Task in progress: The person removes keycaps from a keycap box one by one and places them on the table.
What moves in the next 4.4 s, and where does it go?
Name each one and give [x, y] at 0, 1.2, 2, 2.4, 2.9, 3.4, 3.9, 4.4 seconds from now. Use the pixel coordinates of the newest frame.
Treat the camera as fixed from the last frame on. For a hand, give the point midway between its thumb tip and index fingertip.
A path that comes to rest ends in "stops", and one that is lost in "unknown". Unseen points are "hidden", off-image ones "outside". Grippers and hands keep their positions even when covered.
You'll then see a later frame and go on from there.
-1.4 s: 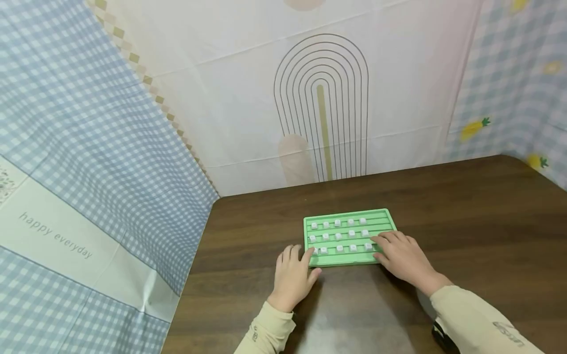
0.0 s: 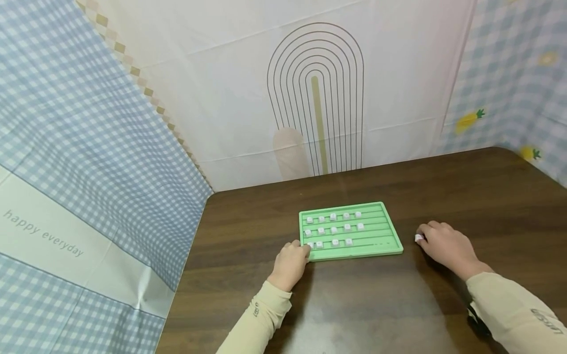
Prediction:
white keycap: [349, 241] [349, 239] [433, 239] stops
white keycap: [335, 242] [335, 242] [335, 242] [335, 242] [334, 242] [355, 231] [447, 239] hidden
right hand: [418, 239] [353, 236] [432, 240] [372, 229] [335, 242] [359, 230] [446, 240] unknown

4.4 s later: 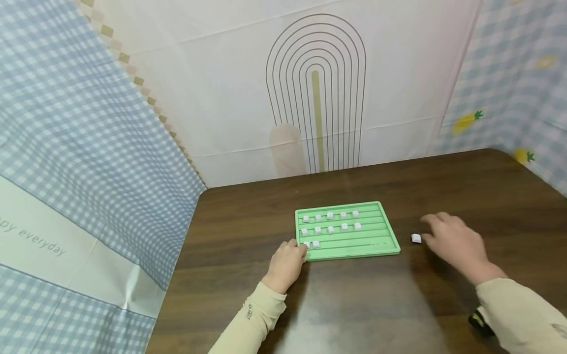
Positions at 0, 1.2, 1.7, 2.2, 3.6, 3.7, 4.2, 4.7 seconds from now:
white keycap: [315, 243] [327, 237] [460, 237] hidden [462, 249] stops
white keycap: [307, 244] [307, 244] [307, 244] [307, 244] [322, 234] [361, 225] [478, 243] [478, 247]

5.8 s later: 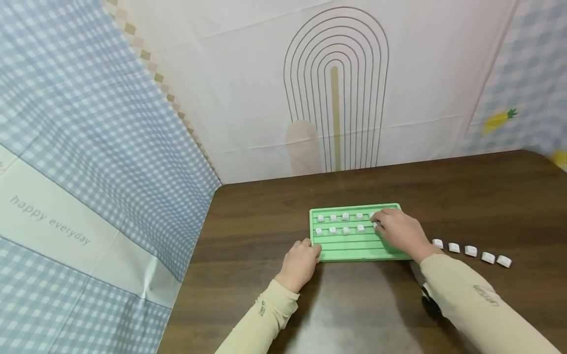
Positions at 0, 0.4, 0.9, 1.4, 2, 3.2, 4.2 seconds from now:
white keycap: [376, 225] [430, 248] hidden hidden [435, 258] stops
white keycap: [361, 227] [361, 227] [361, 227] [361, 227] [358, 228] hidden [452, 266]
right hand: [377, 226] [424, 248] [420, 248] [362, 227] [360, 227] [391, 238] [355, 223]

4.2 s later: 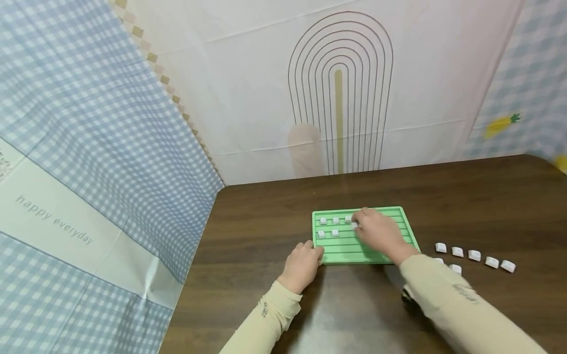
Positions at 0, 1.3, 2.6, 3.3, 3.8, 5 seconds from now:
white keycap: [354, 225] hidden hidden [470, 274] stops
white keycap: [335, 232] [335, 232] [371, 231] [481, 275] stops
white keycap: [321, 233] [321, 233] [321, 233] [321, 233] [321, 233] [362, 232]
right hand: [359, 225] [390, 238] [374, 232] [478, 274] [380, 233] [360, 235]

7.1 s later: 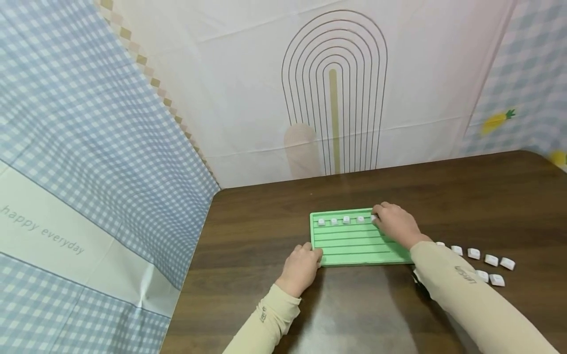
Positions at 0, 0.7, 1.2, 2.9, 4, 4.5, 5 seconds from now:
white keycap: [374, 218] [438, 232] stops
white keycap: [346, 219] [346, 219] [346, 219] [346, 219] [351, 220] [472, 230] hidden
right hand: [376, 217] [435, 231] [371, 218] unknown

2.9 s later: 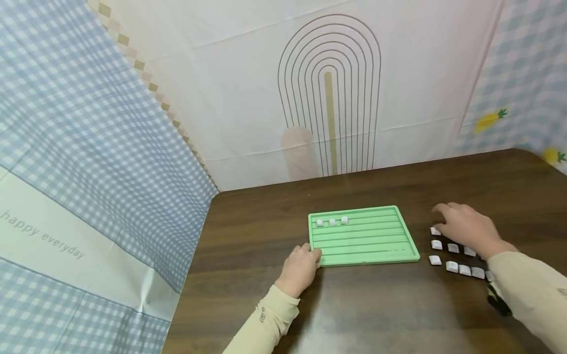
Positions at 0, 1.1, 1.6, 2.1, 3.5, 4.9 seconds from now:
white keycap: [345, 219] [348, 220] [467, 227] hidden [469, 237] [469, 237]
white keycap: [332, 222] [332, 222] [332, 222] [332, 222] [374, 214] [485, 244]

